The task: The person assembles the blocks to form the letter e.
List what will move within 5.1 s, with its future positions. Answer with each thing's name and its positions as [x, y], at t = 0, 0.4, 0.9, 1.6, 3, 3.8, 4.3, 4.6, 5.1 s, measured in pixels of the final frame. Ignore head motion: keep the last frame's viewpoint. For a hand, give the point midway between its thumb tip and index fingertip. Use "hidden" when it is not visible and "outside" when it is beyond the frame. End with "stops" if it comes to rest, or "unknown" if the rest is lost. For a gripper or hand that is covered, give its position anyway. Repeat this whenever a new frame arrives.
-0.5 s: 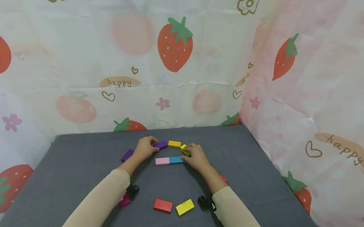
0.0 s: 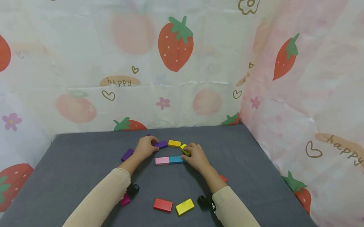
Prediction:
left hand: [157, 143] [158, 142] [158, 142] [158, 142] [149, 137] stops

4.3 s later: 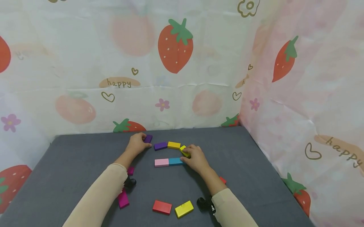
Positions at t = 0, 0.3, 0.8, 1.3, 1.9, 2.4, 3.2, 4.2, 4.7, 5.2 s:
purple rectangular block: [148, 139] [148, 139] [147, 139] [144, 137] [143, 143] [147, 149] [149, 153] stops
left hand: [148, 138] [148, 138] [147, 138] [144, 136] [143, 142] [146, 148] [148, 152] stops

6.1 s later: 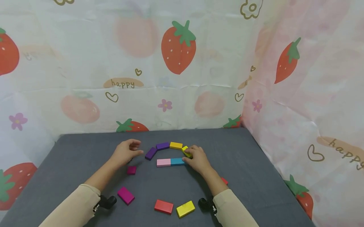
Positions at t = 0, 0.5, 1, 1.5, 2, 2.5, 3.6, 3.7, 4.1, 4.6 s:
purple rectangular block: [128, 156] [128, 156] [128, 156] [129, 156] [130, 156] [129, 155] [134, 157] [134, 158] [139, 161] [143, 164]
left hand: [142, 145] [131, 145] [130, 150] [132, 152] [133, 152] [133, 151] [137, 153] [138, 154] [142, 157] [145, 160]

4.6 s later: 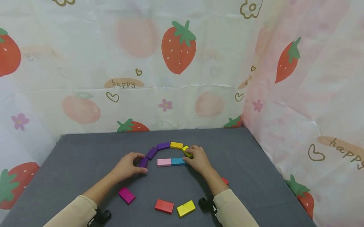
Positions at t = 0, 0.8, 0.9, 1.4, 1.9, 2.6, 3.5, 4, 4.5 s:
left hand: [146, 160] [148, 161] [148, 161] [148, 161] [148, 161] [149, 161] [147, 157] [137, 157] [135, 164]

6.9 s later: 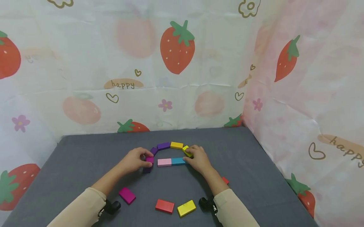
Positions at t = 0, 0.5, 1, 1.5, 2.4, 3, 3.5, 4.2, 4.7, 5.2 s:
left hand: [152, 158] [155, 158] [155, 158] [155, 159] [155, 160] [154, 158] [151, 156] [145, 158] [135, 161] [126, 171]

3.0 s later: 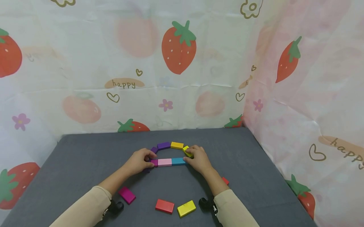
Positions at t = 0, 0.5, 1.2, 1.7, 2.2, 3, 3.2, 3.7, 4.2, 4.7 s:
magenta rectangular block: [127, 195] [127, 195] [127, 195] [127, 195] [127, 195] [127, 195] [127, 195] [127, 195] [127, 192] [136, 184]
left hand: [154, 158] [151, 156] [145, 158] [135, 161] [126, 171] [127, 184] [128, 186] [129, 189] [129, 187] [138, 179]

